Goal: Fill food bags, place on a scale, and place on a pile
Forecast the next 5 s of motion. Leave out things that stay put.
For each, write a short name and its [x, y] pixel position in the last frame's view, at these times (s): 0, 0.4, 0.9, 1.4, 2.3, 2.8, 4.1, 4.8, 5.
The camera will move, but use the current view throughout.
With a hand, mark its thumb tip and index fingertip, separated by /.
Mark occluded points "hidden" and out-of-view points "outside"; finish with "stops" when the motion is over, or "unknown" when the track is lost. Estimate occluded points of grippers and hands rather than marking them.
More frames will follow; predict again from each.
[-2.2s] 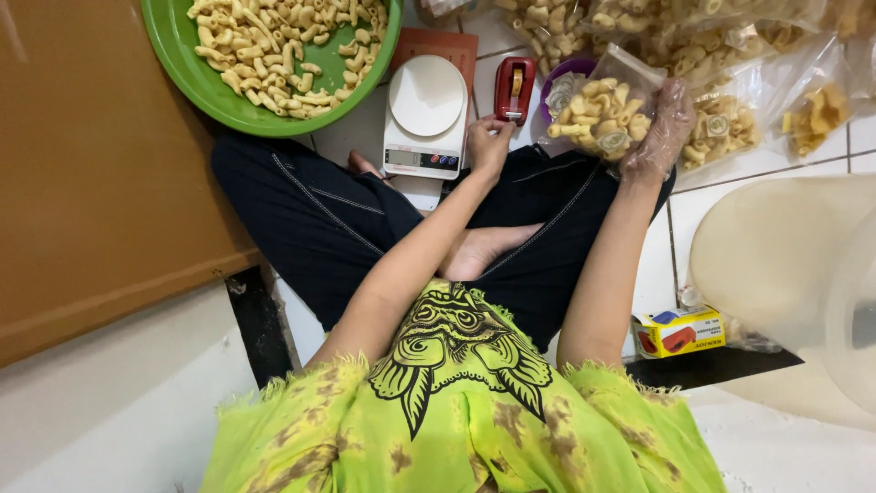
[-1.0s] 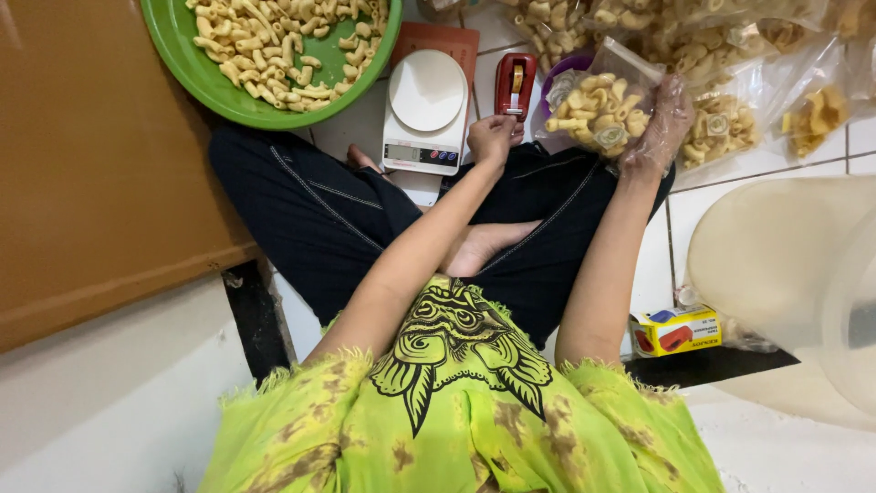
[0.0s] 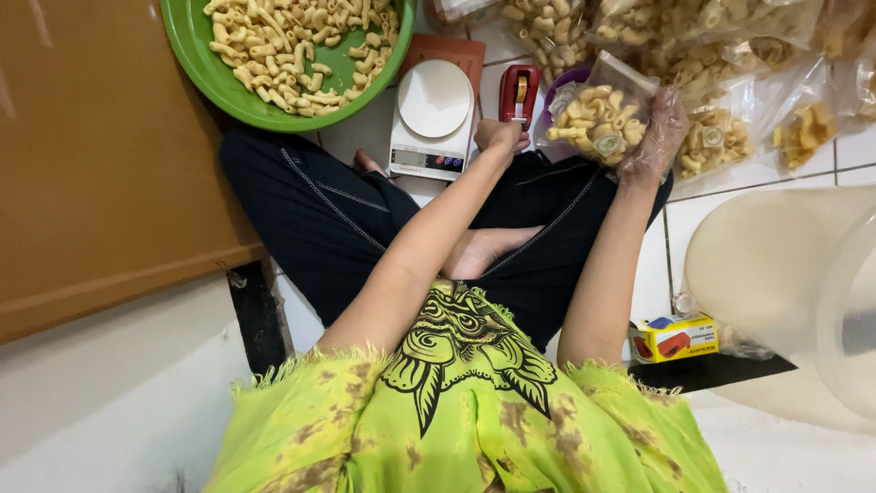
clear snack bag with label: [601, 115] [602, 115] [597, 119] [441, 158] [417, 170] [416, 171] [429, 173] [440, 179] [440, 183]
left hand: [520, 131]/[518, 130] [523, 126]/[516, 129] [513, 141]/[512, 140] [397, 115]/[385, 72] [426, 136]/[414, 115] [424, 133]/[404, 137] [430, 153]/[427, 154] [447, 153]/[441, 157] [450, 157]/[441, 159]
right hand: [668, 86]/[655, 101] [668, 84]/[655, 104] [658, 90]/[647, 107] [487, 110]/[482, 120] [449, 122]/[445, 127] [446, 124]/[443, 138] [449, 157]/[441, 148] [448, 164]/[450, 149] [459, 158]/[461, 148]

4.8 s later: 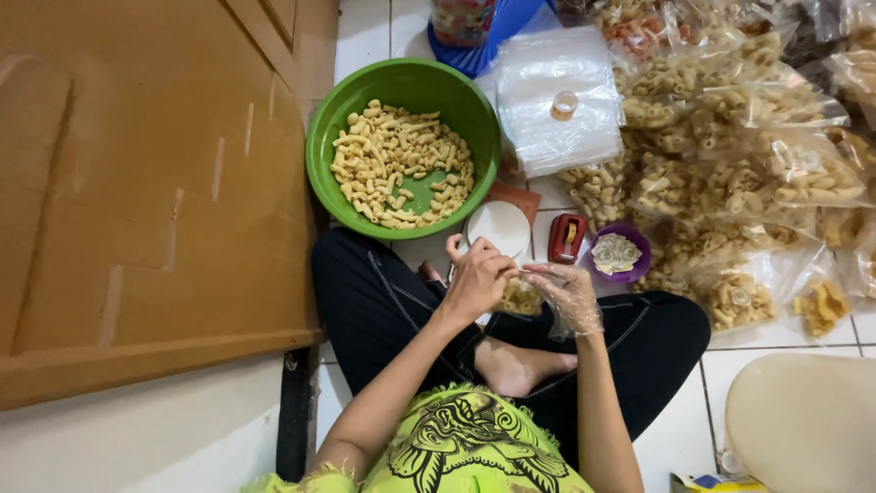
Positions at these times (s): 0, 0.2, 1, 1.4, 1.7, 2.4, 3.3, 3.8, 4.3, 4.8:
clear snack bag with label: [517, 292] [517, 295] [516, 296] [530, 299] [551, 292] [761, 318] [734, 291] [734, 301] stops
clear plastic bag: hidden hidden hidden hidden hidden hidden hidden [566, 117] [558, 121] [450, 82]
small roll of clear tape: [564, 105] [564, 105] [564, 105] [564, 105] [564, 105] [564, 105] [564, 105] [564, 105] [621, 97] [582, 108]
left hand: [519, 272]/[512, 274] [521, 276]/[512, 276] [509, 280]/[500, 239] [536, 277]/[528, 276] [561, 271]/[552, 274] [663, 264]/[640, 268] [685, 268]/[668, 266] [544, 185]/[556, 175] [541, 141]/[543, 146] [437, 111]/[458, 112]
right hand: [519, 281]/[521, 269] [529, 277]/[531, 269] [535, 275]/[540, 268] [543, 275]/[547, 265] [567, 270]/[565, 268] [804, 272]/[791, 279] [770, 256]/[771, 252] [728, 168]/[745, 168] [605, 100]/[607, 90] [533, 125]/[560, 101]

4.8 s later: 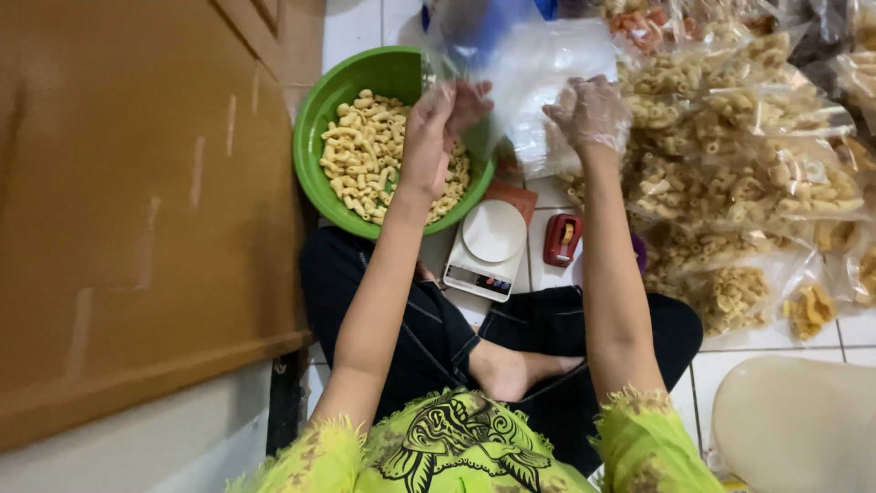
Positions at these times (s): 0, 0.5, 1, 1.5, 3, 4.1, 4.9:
clear plastic bag: [468, 58] [424, 137] [433, 178] [456, 228] [445, 152] [367, 122] [355, 121]
small roll of clear tape: [597, 89] [563, 97] stops
left hand: [451, 89]/[473, 91] [400, 171]/[412, 160] [369, 201]/[375, 195] [454, 216]/[448, 206] [409, 219]/[400, 189] [329, 128]/[366, 120] [316, 139]/[346, 134]
right hand: [542, 108]/[570, 83] [627, 203]/[508, 157] [492, 215]/[497, 209] [443, 245]/[462, 244] [439, 129]/[432, 116] [375, 156]/[373, 156] [417, 171]/[424, 182]

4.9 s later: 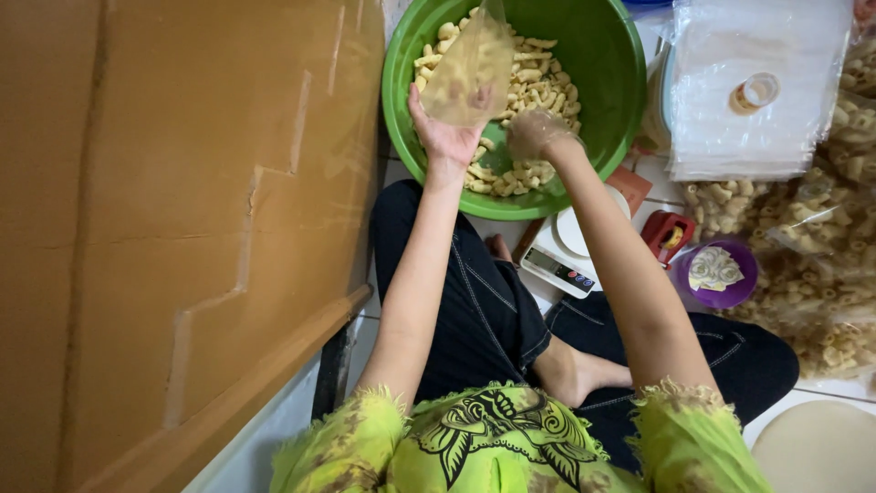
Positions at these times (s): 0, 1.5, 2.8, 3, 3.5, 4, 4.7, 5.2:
clear plastic bag: [468, 71] [469, 71] [485, 75] [485, 75] [479, 68] stops
left hand: [415, 87]/[443, 77] [418, 88]/[446, 79] [428, 68]/[470, 69] [429, 63]/[472, 62] [418, 82]/[456, 71] [415, 90]/[462, 84] [422, 91]/[458, 81] [422, 90]/[457, 77]
right hand: [519, 142]/[524, 157] [482, 170]/[482, 173] [467, 106]/[483, 68] [458, 75]/[455, 62] [578, 63]/[573, 29] [524, 188]/[518, 171] [529, 156]/[517, 148] [540, 131]/[524, 137]

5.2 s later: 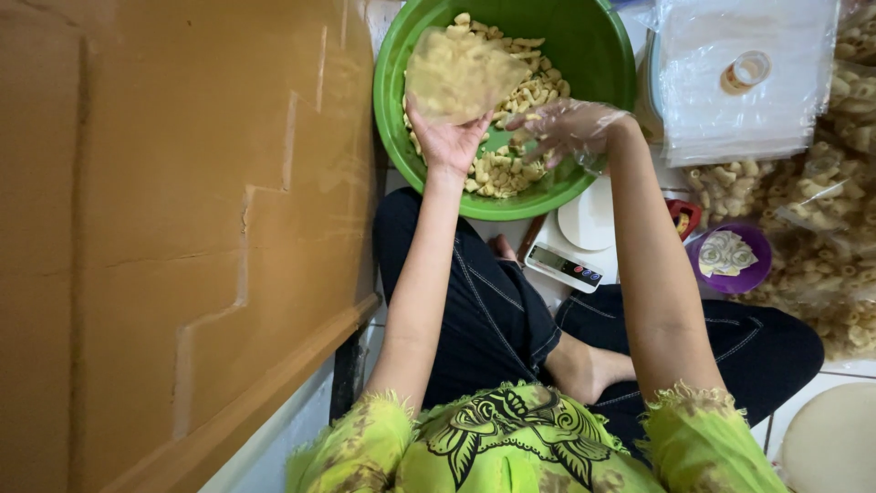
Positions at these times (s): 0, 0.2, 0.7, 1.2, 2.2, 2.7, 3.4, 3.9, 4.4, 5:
clear plastic bag: [461, 75] [459, 75] [459, 76] [457, 81] [466, 76] [443, 91] [453, 102] [440, 101] [427, 106] [433, 107]
left hand: [407, 97]/[443, 82] [406, 98]/[444, 84] [405, 99]/[444, 86] [405, 99]/[441, 83] [422, 93]/[457, 63] [407, 115]/[441, 100] [413, 112]/[441, 88] [401, 118]/[433, 70] [379, 119]/[415, 96] [385, 119]/[419, 100]
right hand: [526, 127]/[512, 134] [517, 138]/[530, 143] [494, 189]/[492, 185] [518, 127]/[506, 116] [567, 80]/[530, 68] [506, 133]/[505, 128] [477, 26]/[463, 52] [516, 45]/[500, 38] [484, 131]/[480, 130] [460, 114]/[473, 109]

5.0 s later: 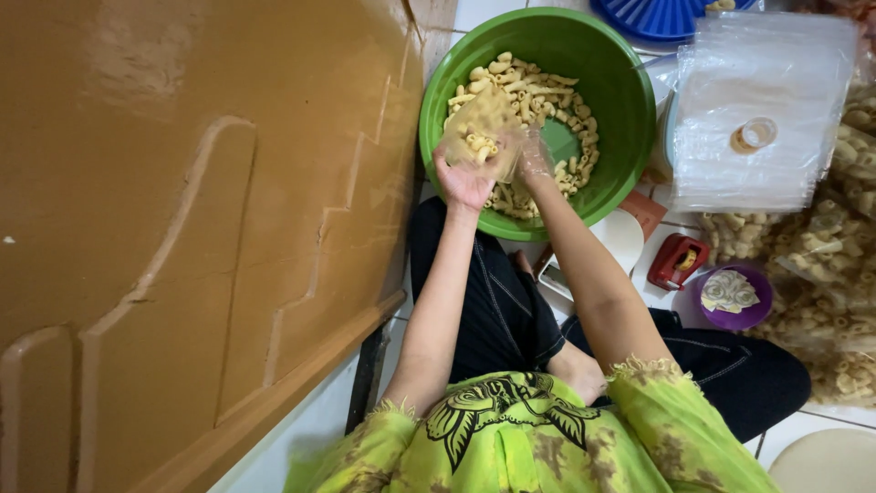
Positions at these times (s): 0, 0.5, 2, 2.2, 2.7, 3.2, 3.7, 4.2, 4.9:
left hand: [437, 140]/[469, 125] [444, 142]/[478, 121] [436, 134]/[466, 110] [430, 133]/[462, 115] [428, 130]/[464, 115] [440, 138]/[478, 115] stops
right hand: [506, 139]/[518, 133] [545, 113]/[542, 108] [561, 113]/[542, 118] [533, 157]/[524, 152] [511, 159]/[509, 155] [535, 113]/[528, 107] [469, 113]/[464, 103] [538, 167]/[528, 155] [510, 164]/[510, 161]

